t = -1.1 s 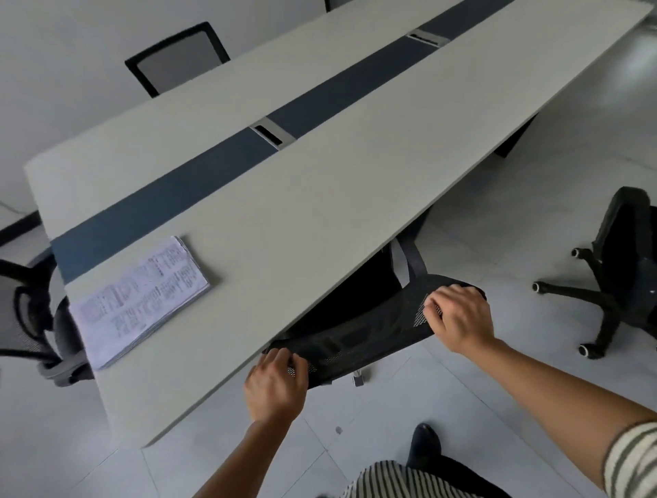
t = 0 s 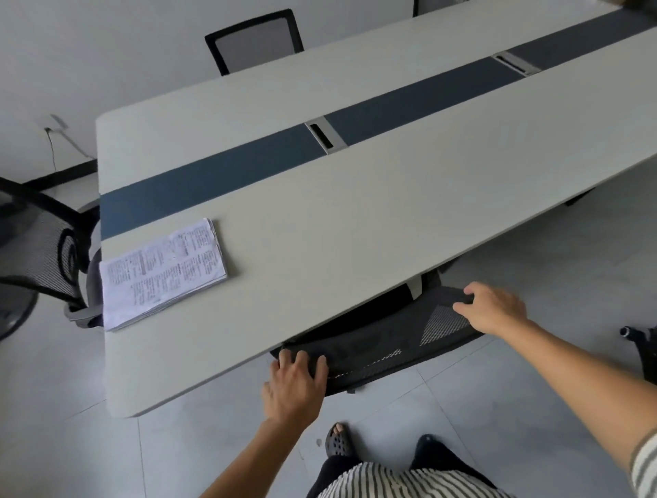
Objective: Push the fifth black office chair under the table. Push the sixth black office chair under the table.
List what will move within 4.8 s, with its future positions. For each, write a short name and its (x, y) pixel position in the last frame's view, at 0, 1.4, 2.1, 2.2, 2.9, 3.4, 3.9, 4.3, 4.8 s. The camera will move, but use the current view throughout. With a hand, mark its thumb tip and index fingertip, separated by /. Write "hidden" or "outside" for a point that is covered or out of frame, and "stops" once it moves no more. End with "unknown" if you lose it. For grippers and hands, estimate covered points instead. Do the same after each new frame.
black mesh office chair: (372, 331) (401, 315) (515, 248) stops
black mesh office chair: (647, 351) (647, 351) (647, 351) (647, 351) (647, 351) outside outside outside outside
left hand: (320, 358)/(309, 369) (363, 331)/(359, 347) (554, 410)/(569, 413) (605, 420)/(619, 422) outside outside outside outside outside
right hand: (456, 300)/(467, 290) (510, 268)/(508, 262) outside outside outside outside outside outside outside

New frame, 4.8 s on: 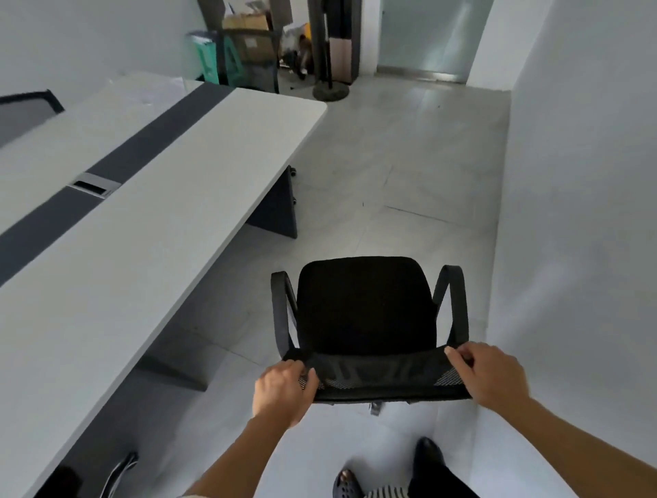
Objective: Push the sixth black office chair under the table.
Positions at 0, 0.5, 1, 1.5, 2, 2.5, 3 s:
black mesh office chair: (370, 327) (326, 301) (283, 290) (276, 280) (280, 278) (272, 265) (265, 266)
left hand: (312, 366)/(302, 380) (299, 328)/(296, 346) (220, 300)/(217, 321) (192, 284)/(189, 301) (206, 268)/(211, 285) (258, 245)/(241, 250) (231, 272)/(224, 262)
right hand: (448, 348)/(460, 363) (397, 262)/(410, 271) (324, 243)/(336, 254) (297, 223)/(302, 224) (295, 214)/(301, 224) (285, 173)/(292, 183) (273, 188)/(272, 184)

